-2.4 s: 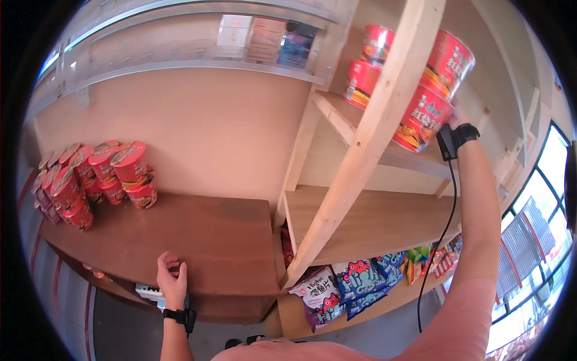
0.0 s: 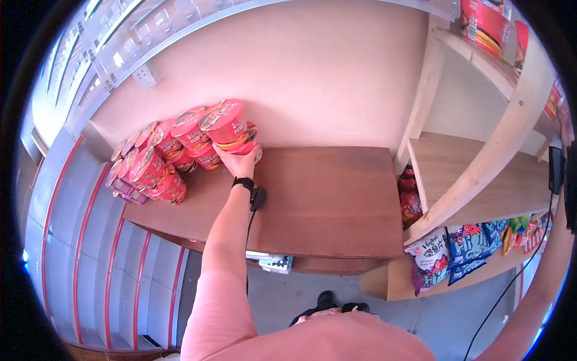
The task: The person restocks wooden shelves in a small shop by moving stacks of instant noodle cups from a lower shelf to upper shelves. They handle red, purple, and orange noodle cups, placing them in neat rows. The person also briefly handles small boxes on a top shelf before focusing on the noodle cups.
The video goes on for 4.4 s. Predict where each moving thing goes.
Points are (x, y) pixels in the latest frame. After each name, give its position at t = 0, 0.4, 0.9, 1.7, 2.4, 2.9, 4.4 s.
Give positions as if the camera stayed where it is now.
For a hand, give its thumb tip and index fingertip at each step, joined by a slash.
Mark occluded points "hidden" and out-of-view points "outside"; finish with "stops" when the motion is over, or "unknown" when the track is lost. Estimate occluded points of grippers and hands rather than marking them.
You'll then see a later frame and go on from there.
stack of two red noodle cups: (233, 134) (238, 140) (281, 179) (538, 274) hidden hidden hidden
left hand: (257, 145)/(213, 141) (262, 155)/(220, 143) (302, 204)/(262, 174) (468, 319)/(505, 242) (398, 245)/(388, 205) (305, 238)/(282, 214) (219, 155)/(179, 157)

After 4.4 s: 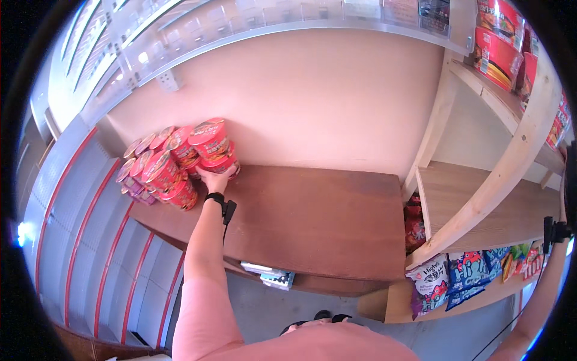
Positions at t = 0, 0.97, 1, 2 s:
stack of two red noodle cups: (215, 148) (231, 154) (236, 153) (559, 252)
left hand: (234, 168)/(195, 164) (248, 169)/(209, 160) (255, 171)/(214, 160) unknown

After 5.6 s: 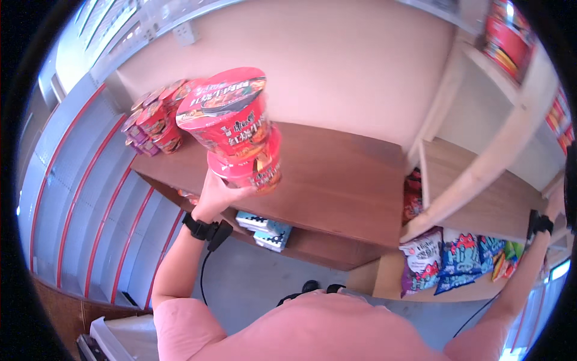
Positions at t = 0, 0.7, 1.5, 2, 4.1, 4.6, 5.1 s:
stack of two red noodle cups: (219, 107) (219, 107) (219, 107) (219, 107) (202, 109) (205, 117) (252, 145)
left hand: (257, 190)/(238, 147) (505, 300)/(529, 239) (491, 154)/(497, 108) (478, 155)/(478, 123) (197, 119)/(200, 121) (201, 125)/(202, 127) (241, 169)/(244, 174)

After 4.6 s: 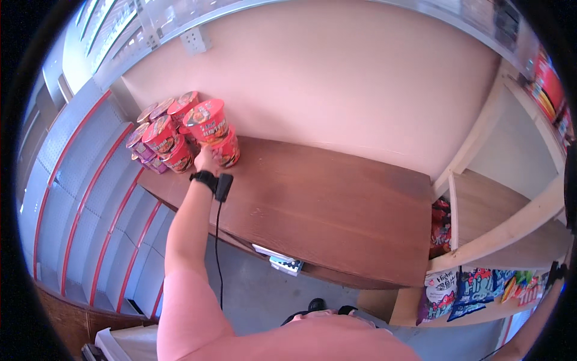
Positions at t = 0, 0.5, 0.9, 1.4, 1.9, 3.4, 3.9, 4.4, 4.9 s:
stack of two red noodle cups: (214, 134) (295, 202) (512, 313) hidden hidden hidden hidden hidden hidden
left hand: (210, 145)/(211, 147) (264, 214)/(267, 219) (453, 327)/(460, 315) unknown

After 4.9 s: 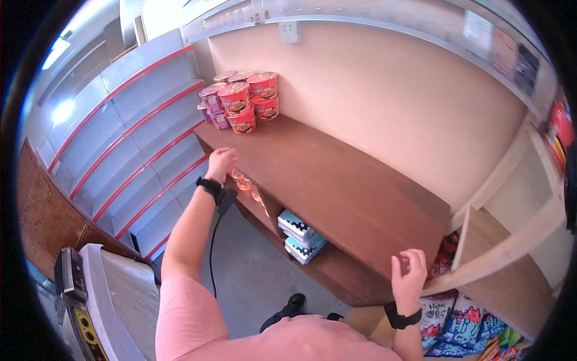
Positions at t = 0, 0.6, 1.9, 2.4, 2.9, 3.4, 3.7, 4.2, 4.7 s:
stack of two red noodle cups: (238, 108) (236, 111) (475, 305) hidden hidden hidden hidden hidden hidden
left hand: (233, 150)/(232, 149) (230, 119)/(232, 121) (425, 294)/(431, 290) (507, 343)/(508, 343) (530, 219)/(538, 197) (514, 183)/(504, 149) (503, 175)/(497, 147) (508, 180)/(501, 152) (511, 182)/(503, 151)
right hand: (397, 260)/(404, 257) (403, 255)/(404, 264) (413, 342)/(476, 312) unknown

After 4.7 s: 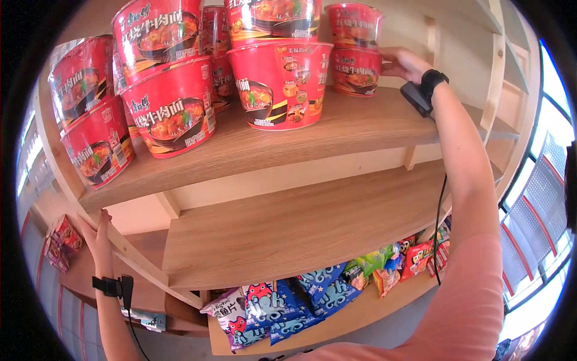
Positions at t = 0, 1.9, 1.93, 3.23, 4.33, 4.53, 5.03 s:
stack of two red noodle cups: (355, 51) hidden hidden hidden hidden (333, 45) (333, 45)
stack of two red noodle cups: (68, 234) (68, 234) (68, 234) (76, 236) (140, 302) (205, 320) (413, 260)
left hand: (102, 211)/(90, 201) (91, 254)/(83, 235) (85, 256)/(79, 241) (77, 248)/(77, 247) (131, 313)/(132, 314) (179, 328)/(178, 331) (205, 305)/(212, 303)
right hand: (378, 46)/(369, 51) (178, 319)/(182, 318) (170, 317)/(173, 317) (162, 302)/(162, 305) (154, 350)/(172, 311) outside/(251, 331) (353, 323)/(442, 274)

